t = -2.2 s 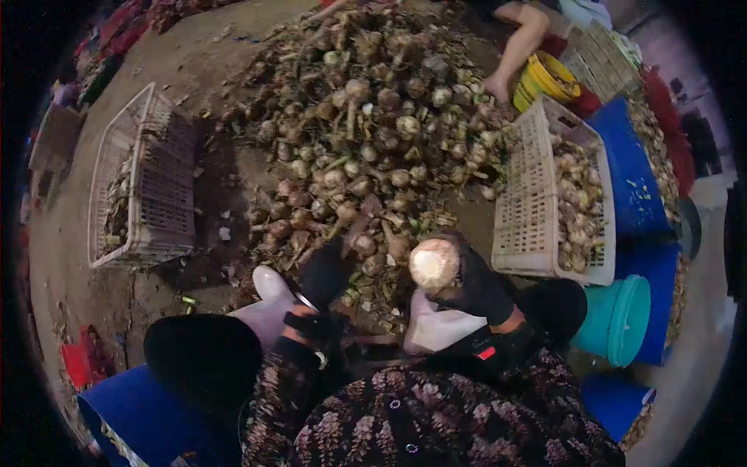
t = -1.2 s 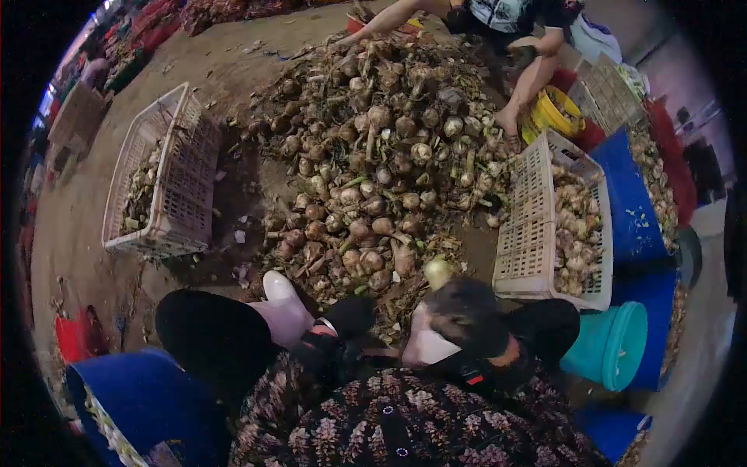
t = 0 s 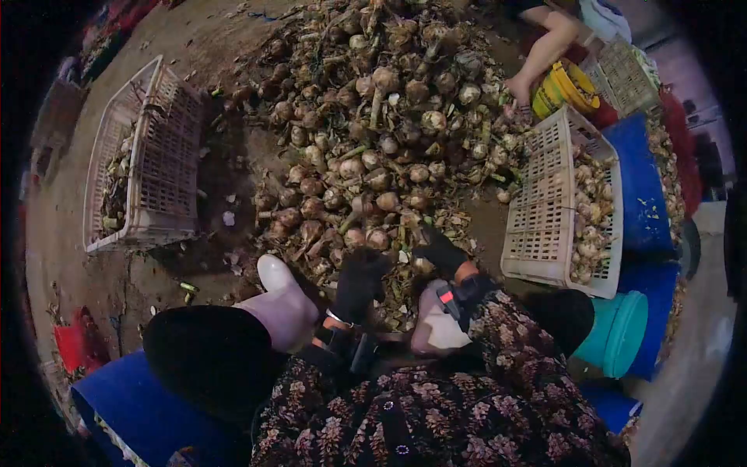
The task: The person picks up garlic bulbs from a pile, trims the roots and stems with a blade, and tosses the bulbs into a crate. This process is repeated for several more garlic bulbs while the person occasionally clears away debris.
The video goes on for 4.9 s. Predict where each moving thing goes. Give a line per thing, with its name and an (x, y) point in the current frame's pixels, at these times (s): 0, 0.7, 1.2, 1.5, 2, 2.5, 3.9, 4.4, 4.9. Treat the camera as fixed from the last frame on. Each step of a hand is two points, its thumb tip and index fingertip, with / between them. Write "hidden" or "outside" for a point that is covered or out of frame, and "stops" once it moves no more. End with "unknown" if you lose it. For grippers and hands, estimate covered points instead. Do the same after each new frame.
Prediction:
metal trimming blade: hidden (398, 267) (392, 224) (379, 233) (425, 286) (444, 306) (316, 242) (311, 228) (368, 250)
garlic bulb: (417, 239) (497, 316) (452, 312) (434, 309) (475, 303) (442, 295) (608, 228) hidden hidden
garlic bulb: (388, 202) (388, 202) (388, 202) (388, 202) (388, 202) (388, 202) (388, 202) (388, 202) (384, 221)
left hand: (391, 263)/(382, 261) (387, 293)/(382, 286) (407, 282)/(414, 274) (415, 282)/(421, 280) (422, 308)/(412, 284) (405, 311)/(405, 298) (360, 279)/(364, 287) (344, 258)/(353, 266) (377, 271)/(372, 267)
right hand: (411, 251)/(417, 225) (449, 273)/(449, 252) (441, 254)/(427, 242) (457, 275)/(467, 238) (438, 296)/(434, 253) (436, 309)/(421, 290) (570, 228)/(565, 213) (390, 209)/(403, 185) (390, 236)/(389, 208)

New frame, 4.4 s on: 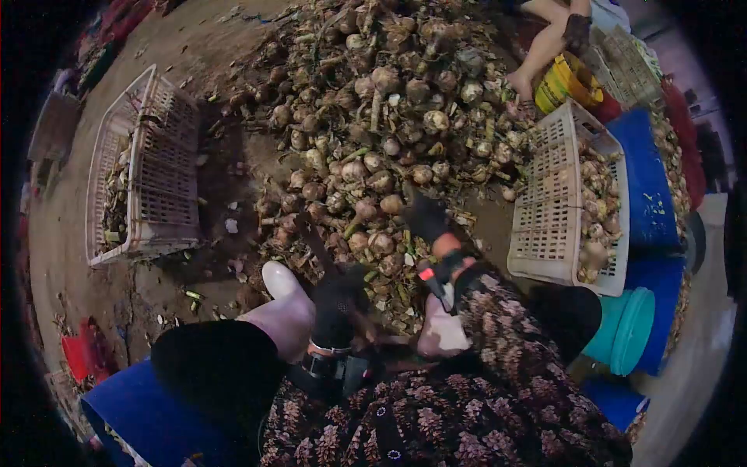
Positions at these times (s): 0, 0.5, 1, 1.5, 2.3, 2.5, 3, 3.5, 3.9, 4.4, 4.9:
metal trimming blade: (313, 239) (372, 260) (429, 278) (433, 293) (390, 226) (391, 244) (416, 259) (390, 229) (383, 242) (451, 301) (436, 283)
garlic bulb: (391, 204) (389, 226) (414, 265) (423, 272) (441, 282) (434, 284) (430, 287) (430, 285) (426, 303) (433, 274) (450, 284)
left hand: (348, 269)/(358, 276) (382, 280)/(377, 275) (402, 309)/(395, 286) (401, 310)/(399, 297) (405, 275)/(413, 284) (420, 300)/(411, 283) (385, 290)/(382, 276) (417, 282)/(416, 287) (415, 298)/(409, 287) (405, 322)/(411, 294) (374, 267)/(366, 265)
right hand: (394, 213)/(407, 188) (394, 241)/(393, 212) (417, 295)/(412, 256) (420, 304)/(415, 279) (430, 312)/(431, 252) (422, 312)/(424, 255) (418, 310)/(422, 268) (425, 309)/(429, 257) (428, 329)/(421, 268) (436, 314)/(440, 264) (443, 316)/(453, 253)

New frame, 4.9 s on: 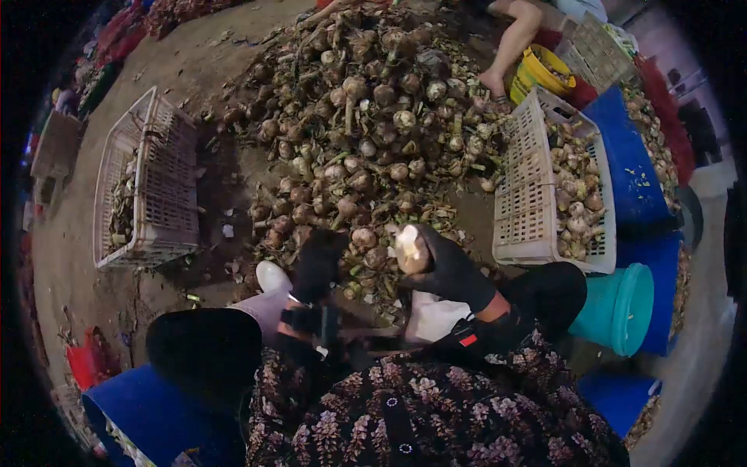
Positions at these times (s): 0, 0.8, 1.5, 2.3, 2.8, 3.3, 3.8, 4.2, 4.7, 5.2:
metal trimming blade: (399, 252) (368, 222) (377, 229) (310, 220) (347, 228) (396, 239) (413, 288) (386, 256) (347, 210) (379, 253)
garlic bulb: (411, 250) (405, 262) (426, 250) hidden hidden hidden hidden hidden hidden hidden
garlic bulb: (405, 202) (405, 202) (405, 202) (405, 202) (405, 193) (394, 228) (406, 271) (428, 246) (390, 254) (420, 271)
left hand: (346, 245)/(340, 246) (390, 272)/(383, 264) (397, 282)/(393, 272) (354, 259)/(348, 248) (365, 263)/(359, 250) (375, 266)/(369, 249) (385, 301)/(383, 281) (358, 261)/(352, 255) (381, 259)/(385, 251) (394, 279)/(390, 260)
right hand: (408, 283)/(411, 223) (399, 274)/(405, 233) (445, 239)/(426, 225) (406, 214)/(408, 199) (396, 216)/(399, 199) (387, 255)/(377, 229) (414, 294)/(396, 269) (428, 275)/(415, 240) (396, 253)/(388, 215) (407, 254)/(403, 242)

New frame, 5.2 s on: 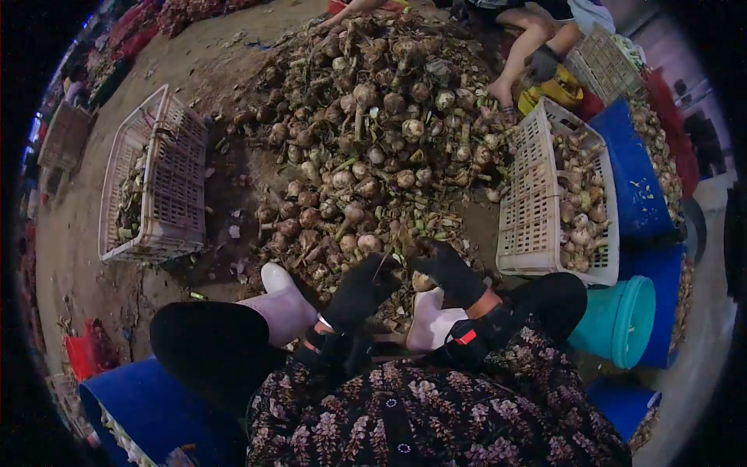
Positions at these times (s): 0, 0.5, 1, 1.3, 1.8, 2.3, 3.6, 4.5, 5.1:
metal trimming blade: (384, 259) (335, 234) (292, 212) (299, 223) (370, 227) (413, 263) hidden (312, 224) (285, 217)
garlic bulb: (424, 278) (469, 251) hidden hidden hidden hidden hidden hidden hidden
garlic bulb: (368, 244) (368, 244) (368, 244) (365, 245) (378, 217) (398, 246) (441, 295) (573, 181) hidden
garlic bulb: hidden hidden hidden hidden hidden hidden hidden (372, 258) (384, 246)
left hand: (398, 285)/(394, 266) (362, 275)/(359, 265) (328, 236)/(327, 238) (326, 235)/(328, 241) (358, 252)/(349, 238) (374, 283)/(374, 274) (395, 306)/(396, 289) (340, 241)/(343, 248) (319, 236)/(320, 245)
right hand: (412, 261)/(408, 249) (467, 233)/(459, 220) (412, 230)/(409, 212) (371, 253)/(368, 236) (373, 235)/(375, 207) (410, 273)/(406, 259) (427, 287)/(427, 280) (572, 180)/(580, 163) (375, 268)/(373, 255)

